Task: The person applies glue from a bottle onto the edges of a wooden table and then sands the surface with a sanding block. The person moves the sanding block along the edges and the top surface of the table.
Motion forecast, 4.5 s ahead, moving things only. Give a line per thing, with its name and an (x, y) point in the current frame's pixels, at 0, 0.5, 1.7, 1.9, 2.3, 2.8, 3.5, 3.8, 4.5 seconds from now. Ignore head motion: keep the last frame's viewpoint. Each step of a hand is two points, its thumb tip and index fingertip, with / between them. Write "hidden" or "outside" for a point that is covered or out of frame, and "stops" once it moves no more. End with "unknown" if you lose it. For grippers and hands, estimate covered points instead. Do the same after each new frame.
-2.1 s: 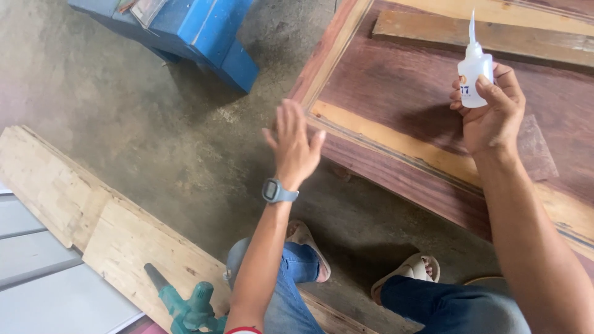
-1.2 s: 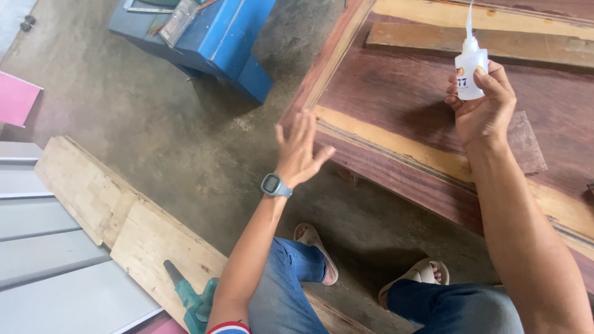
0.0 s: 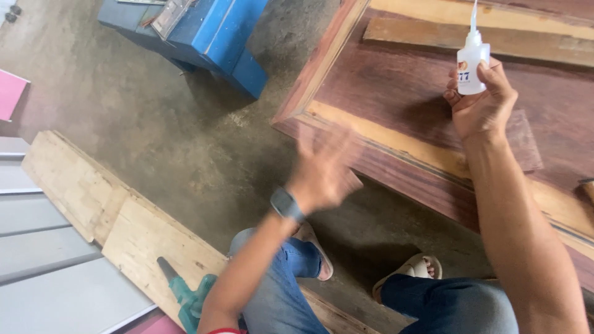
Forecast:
left hand: (363, 181)/(364, 139) (326, 150)/(320, 117) (314, 138)/(297, 116) (329, 132)/(305, 108) (333, 126)/(305, 102) (323, 122)/(288, 105) (329, 132)/(314, 111) (324, 130)/(301, 108) (331, 123)/(302, 91)

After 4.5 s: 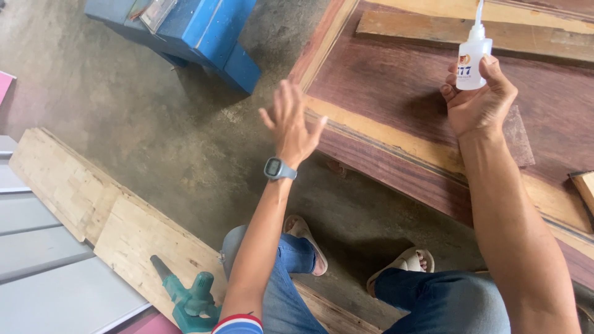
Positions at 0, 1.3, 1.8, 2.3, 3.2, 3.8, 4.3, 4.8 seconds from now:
white plastic glue bottle: (473, 61) (471, 63) (470, 63) (473, 64) (469, 63) (469, 64) (476, 60) outside
left hand: (326, 115)/(296, 83) (317, 112)/(296, 85) (310, 125)/(297, 94) (315, 125)/(288, 87) (313, 126)/(301, 95) (309, 123)/(296, 90) (340, 130)/(328, 100) (360, 150)/(352, 115)
right hand: (480, 68)/(478, 59) (477, 69)/(478, 64) (477, 69)/(475, 60) (478, 69)/(477, 60) (474, 68)/(474, 61) (475, 70)/(473, 59) (483, 63)/(478, 53) outside

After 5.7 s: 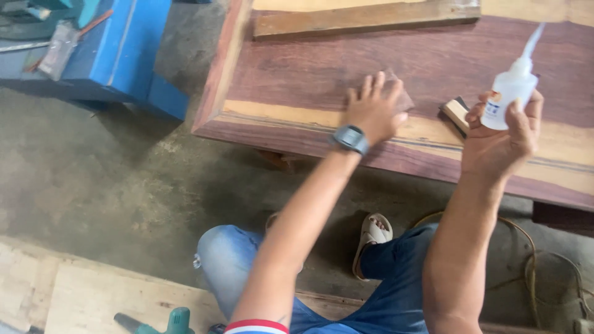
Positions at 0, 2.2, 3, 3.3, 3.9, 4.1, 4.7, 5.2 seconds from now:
white plastic glue bottle: (509, 96) hidden (402, 91) (397, 85) stops
wooden sanding block: (459, 117) (459, 117) (459, 117) (459, 117) (280, 118) (259, 110) (253, 114) (239, 105)
folded brown sandpaper sheet: (392, 93) (268, 79) stops
teal electric blower: (165, 326) (197, 269) (213, 274) (214, 268) stops
left hand: (405, 111)/(401, 79) (221, 265)/(203, 269) (238, 255)/(234, 258) (193, 208)/(198, 210) (215, 128)/(199, 126) (214, 126)/(200, 122) (203, 126)/(197, 121) (205, 126)/(198, 119)

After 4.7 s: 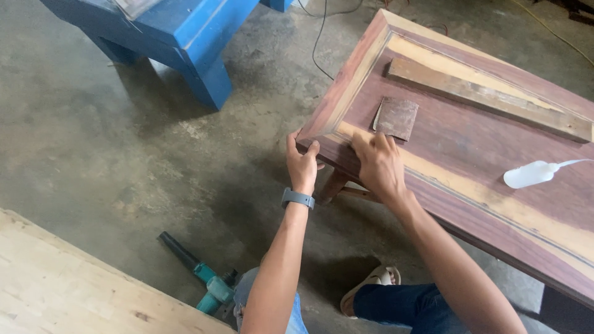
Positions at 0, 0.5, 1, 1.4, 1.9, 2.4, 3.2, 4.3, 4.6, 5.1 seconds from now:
wooden sanding block: (363, 146) (349, 130) (347, 135) (349, 134) (362, 153) (364, 157) (367, 162) (342, 116) (340, 137) (338, 111)
right hand: (357, 149)/(357, 139) (354, 136)/(343, 124) (352, 145)/(339, 130) (353, 146)/(336, 129) (366, 160)/(348, 144) (364, 160)/(353, 145) (367, 171)/(357, 147) (338, 126)/(332, 109) (341, 145)/(333, 129) (335, 120)/(331, 107)

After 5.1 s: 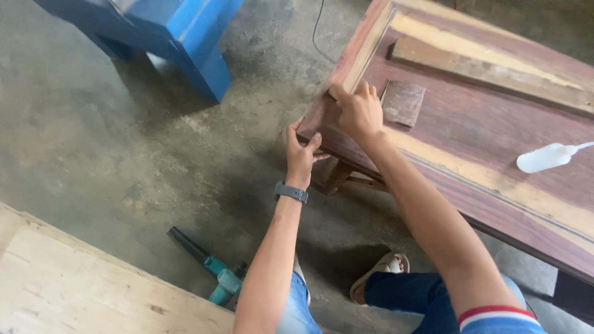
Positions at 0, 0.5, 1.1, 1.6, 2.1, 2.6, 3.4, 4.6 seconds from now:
wooden sanding block: (340, 98) (352, 97) (351, 140) (346, 114) (358, 100) (352, 97) (388, 155) (323, 103)
left hand: (318, 131)/(304, 118) (319, 130)/(304, 117) (322, 133)/(296, 130) (322, 141)/(294, 133) (309, 126)/(302, 125) (308, 125)/(301, 117) (326, 144)/(331, 126) (323, 111)/(327, 101)
right hand: (337, 106)/(333, 93) (349, 107)/(348, 97) (351, 141)/(346, 130) (347, 124)/(346, 113) (345, 114)/(353, 92) (350, 111)/(348, 95) (383, 163)/(383, 147) (435, 188)/(435, 160)

